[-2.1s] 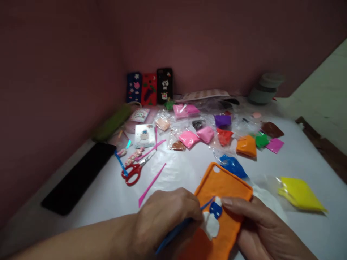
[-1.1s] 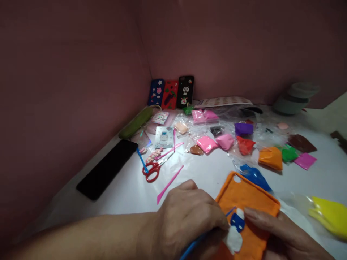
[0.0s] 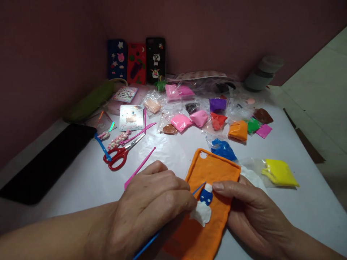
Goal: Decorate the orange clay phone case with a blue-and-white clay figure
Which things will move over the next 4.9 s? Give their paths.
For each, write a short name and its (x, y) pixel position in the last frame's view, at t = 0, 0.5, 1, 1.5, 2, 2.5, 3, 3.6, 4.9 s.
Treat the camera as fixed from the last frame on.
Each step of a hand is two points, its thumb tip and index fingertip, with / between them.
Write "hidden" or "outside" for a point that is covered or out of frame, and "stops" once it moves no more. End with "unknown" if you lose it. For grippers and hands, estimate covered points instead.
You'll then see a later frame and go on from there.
orange clay phone case: (205, 204) (206, 204) (206, 204) (206, 204) (206, 204) (207, 205) (206, 206) (221, 229) (221, 232)
blue sculpting tool: (165, 225) (167, 224) (166, 224) (166, 223) (163, 221) (166, 225) (167, 222) (171, 195) (176, 197)
left hand: (182, 208)/(194, 216) (184, 206)/(195, 213) (182, 211)/(196, 213) (209, 228)/(200, 205) (183, 202)/(192, 215) (182, 207)/(195, 219) (216, 242)/(211, 210) (189, 203)/(201, 206) (194, 202)/(203, 211)
right hand: (213, 184)/(207, 167) (213, 181)/(212, 168) (212, 180)/(213, 174) (212, 178)/(214, 173) (212, 180)/(213, 174) (214, 178)/(214, 174) (215, 172)/(220, 175) (207, 181)/(195, 184) (206, 179)/(205, 194)

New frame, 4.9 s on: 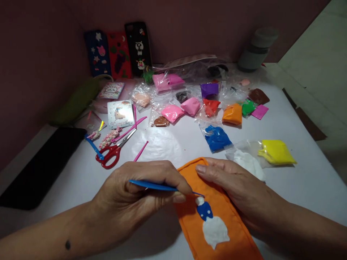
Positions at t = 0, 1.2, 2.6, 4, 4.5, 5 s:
orange clay phone case: (211, 217) (196, 208) (188, 199) hidden hidden (191, 192)
blue sculpting tool: (164, 188) (144, 169) (156, 191) (145, 182) (130, 177) (117, 173)
left hand: (183, 191)/(193, 198) (166, 174)/(174, 181) (178, 193)/(187, 194) (152, 180)/(170, 181) unknown
right hand: (196, 167)/(196, 182) (200, 161)/(193, 163) (202, 157)/(203, 164) unknown

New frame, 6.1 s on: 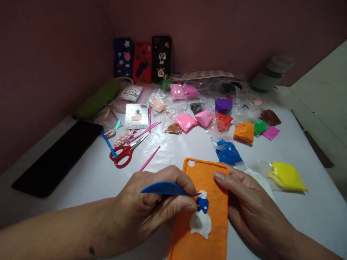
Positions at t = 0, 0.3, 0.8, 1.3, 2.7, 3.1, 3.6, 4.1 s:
blue sculpting tool: (170, 189) (172, 194) (173, 197) (174, 199) (168, 204) (171, 208) (172, 207) (170, 214)
left hand: (197, 200)/(193, 209) (200, 204)/(197, 210) (204, 205)/(198, 209) (200, 207)/(198, 210) (196, 209)/(195, 212) (199, 214)/(198, 219) (199, 210)/(198, 214) (197, 214)/(198, 218)
right hand: (213, 171)/(209, 170) (214, 173)/(210, 177) (213, 172)/(210, 174) (213, 176)/(208, 173) (212, 176)/(206, 171) (213, 178)/(208, 172) (212, 179)/(207, 172) (212, 176)/(204, 171)

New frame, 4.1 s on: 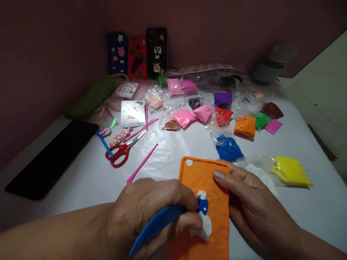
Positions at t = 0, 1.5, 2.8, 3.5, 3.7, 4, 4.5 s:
left hand: (195, 216)/(196, 220) (195, 218)/(196, 219) (203, 221)/(197, 222) (199, 217)/(196, 218) (199, 215)/(197, 217) (198, 218)/(196, 220) (203, 218)/(198, 220)
right hand: (212, 174)/(203, 169) (213, 173)/(208, 170) stops

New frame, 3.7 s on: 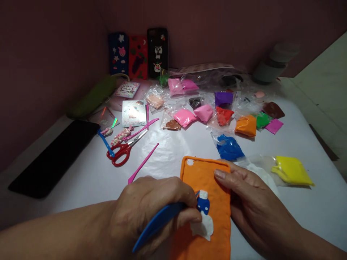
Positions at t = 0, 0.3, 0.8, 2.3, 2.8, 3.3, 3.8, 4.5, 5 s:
blue sculpting tool: (165, 215) (165, 217) (166, 219) (170, 223) (169, 221) (169, 222) (169, 222) (170, 224) (169, 234)
left hand: (200, 213)/(198, 215) (199, 216)/(197, 218) (205, 217)/(199, 218) (207, 223)/(199, 219) (201, 224)/(201, 221) (204, 223)/(201, 218) (205, 222)/(201, 221) (205, 227)/(201, 224) (210, 233)/(203, 231)

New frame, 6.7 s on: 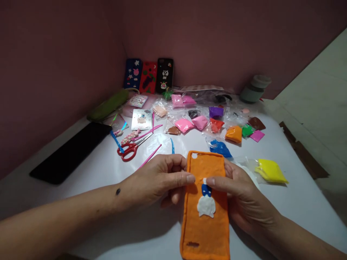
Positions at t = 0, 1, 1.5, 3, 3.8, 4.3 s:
blue sculpting tool: (173, 147) (173, 147) (173, 147) (173, 147) (172, 161) (174, 168)
left hand: (196, 177)/(194, 181) (201, 177)/(195, 182) (198, 177)/(194, 180) (197, 175)/(194, 180) (172, 151)/(178, 154) (172, 174)/(168, 179)
right hand: (205, 181)/(198, 159) (202, 183)/(195, 166) (205, 182)/(198, 161) (206, 180)/(195, 161) (215, 170)/(212, 160) (216, 164)/(215, 159)

